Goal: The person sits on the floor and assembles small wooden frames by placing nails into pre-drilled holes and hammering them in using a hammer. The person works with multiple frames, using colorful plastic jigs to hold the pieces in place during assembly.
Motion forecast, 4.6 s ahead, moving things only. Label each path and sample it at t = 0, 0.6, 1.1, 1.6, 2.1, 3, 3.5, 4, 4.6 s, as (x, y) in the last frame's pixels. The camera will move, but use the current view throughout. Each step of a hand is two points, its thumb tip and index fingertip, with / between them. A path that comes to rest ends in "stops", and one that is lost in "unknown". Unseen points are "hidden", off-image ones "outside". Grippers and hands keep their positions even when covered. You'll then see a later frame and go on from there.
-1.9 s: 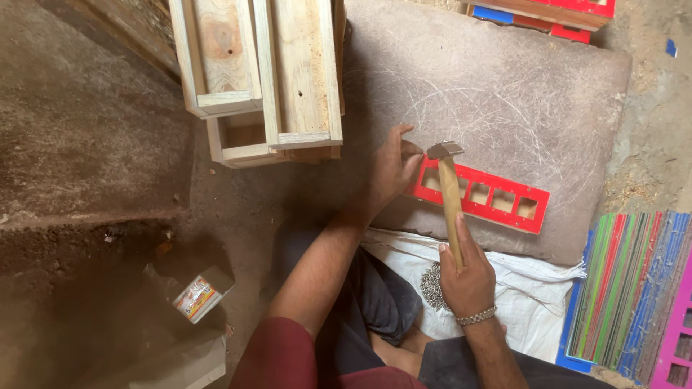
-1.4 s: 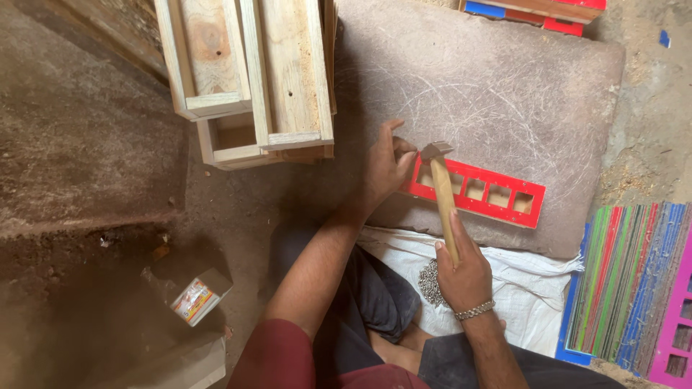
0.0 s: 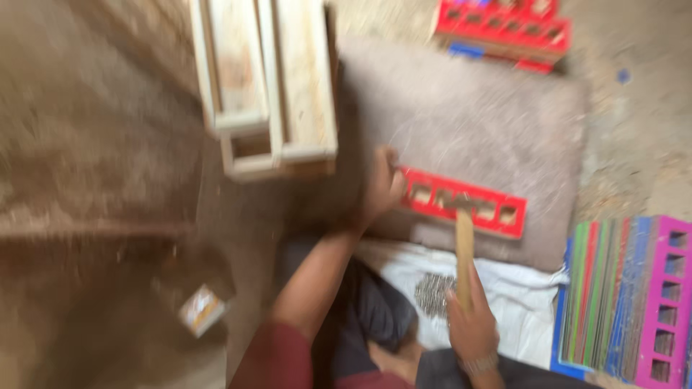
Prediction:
hammer with wooden handle: (465, 249) (530, 280) (527, 236) (529, 214) (534, 214) (533, 221) (498, 243) (491, 268) (507, 282)
wooden box with red six-hole plate: (460, 204) (457, 214) (459, 187) (503, 56) (507, 16) (502, 7) stops
open wooden frame: (301, 73) (301, 73) (301, 73) (301, 73) (301, 73) (301, 73) (247, 33) (487, 137) (434, 199)
left hand: (400, 174)/(396, 151) (423, 236)/(431, 207) (444, 204)/(445, 189) (486, 79)/(489, 61) (490, 39)/(496, 18) (495, 236)/(512, 201) (282, 110)/(262, 101) (428, 200)/(423, 188) (420, 196)/(417, 173)
right hand: (449, 293)/(473, 264) (508, 294)/(537, 272) (497, 244)/(521, 219) (490, 234)/(511, 212) (490, 233)/(509, 216) (491, 233)/(522, 212) (472, 271)/(498, 256) (476, 287)/(469, 271) (500, 284)/(490, 272)

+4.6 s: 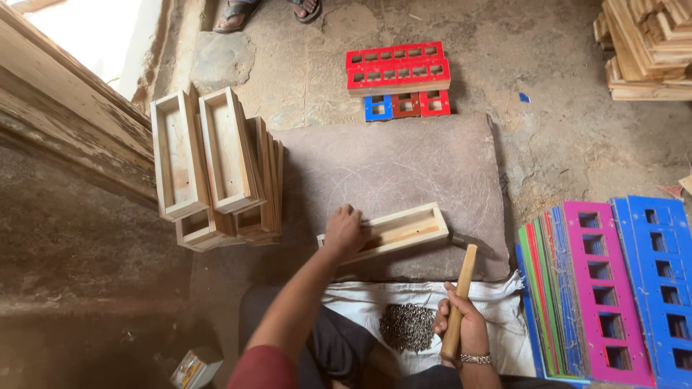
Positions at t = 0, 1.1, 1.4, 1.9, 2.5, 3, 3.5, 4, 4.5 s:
hammer with wooden handle: (462, 292) (472, 252) (451, 308) (406, 282) (375, 262) (489, 302) (481, 282) (497, 273) (487, 278)
open wooden frame: (387, 233) (378, 230) (382, 229) (405, 218) (425, 225) (397, 234) (389, 224) stops
pink six-hole plate: (601, 286) (601, 286) (601, 286) (601, 286) (601, 286) (601, 286) (601, 295) (589, 301) (394, 232)
left hand: (367, 232)/(360, 214) (364, 233)/(365, 227) (355, 240)/(355, 210) (342, 236)/(336, 219) (353, 243)/(348, 228) (349, 237)/(341, 233) (582, 318)/(607, 315) (590, 327)/(603, 318) (414, 253)/(407, 237)
right hand: (454, 294)/(446, 286) (449, 293)/(468, 281) (428, 331)/(443, 321) (399, 323)/(415, 301) (370, 296)/(380, 278) (461, 305)/(470, 297) (461, 297)/(460, 296) (468, 293)/(475, 290) (465, 288)/(480, 289)

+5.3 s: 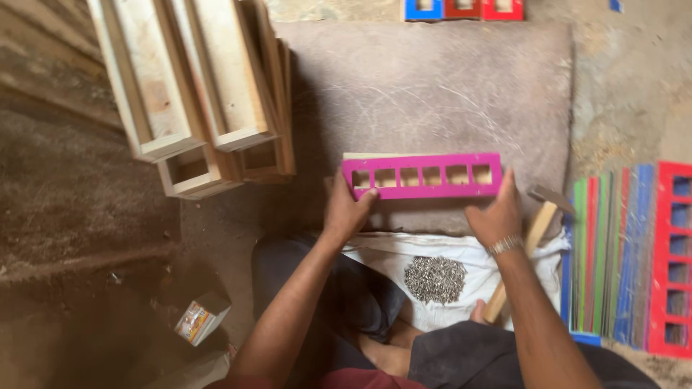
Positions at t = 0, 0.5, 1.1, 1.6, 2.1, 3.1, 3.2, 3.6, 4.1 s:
hammer with wooden handle: (527, 246) (527, 246) (527, 246) (527, 246) (527, 262) (510, 251) (514, 256) (521, 260) (535, 244)
open wooden frame: (422, 173) (428, 174) (444, 175) (431, 192) stops
pink six-hole plate: (422, 176) (428, 170) (444, 169) (433, 185) stops
left hand: (374, 189)/(347, 164) (352, 186)/(361, 141) (380, 188)/(366, 161) (379, 210)/(363, 190) (433, 308)/(431, 300) (462, 244)/(465, 243) (467, 233)/(467, 236) (480, 185)/(487, 179) (497, 177)/(498, 174)
right hand: (471, 207)/(515, 165) (491, 203)/(491, 139) (488, 208)/(547, 154) (499, 242)/(552, 204) (493, 296)/(523, 281) (477, 278)/(494, 272) (483, 276)/(498, 271) (490, 284)/(506, 275) (508, 277)/(515, 265)

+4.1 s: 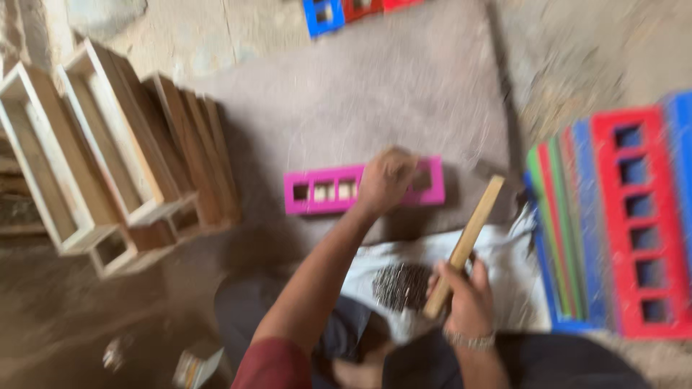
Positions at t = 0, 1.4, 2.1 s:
hammer with wooden handle: (470, 232) (444, 227) (451, 222)
left hand: (413, 176)/(413, 172) (409, 178)/(397, 151) (410, 179)/(395, 151)
right hand: (444, 274)/(455, 259) (434, 272)/(452, 240) (437, 271)/(452, 240)

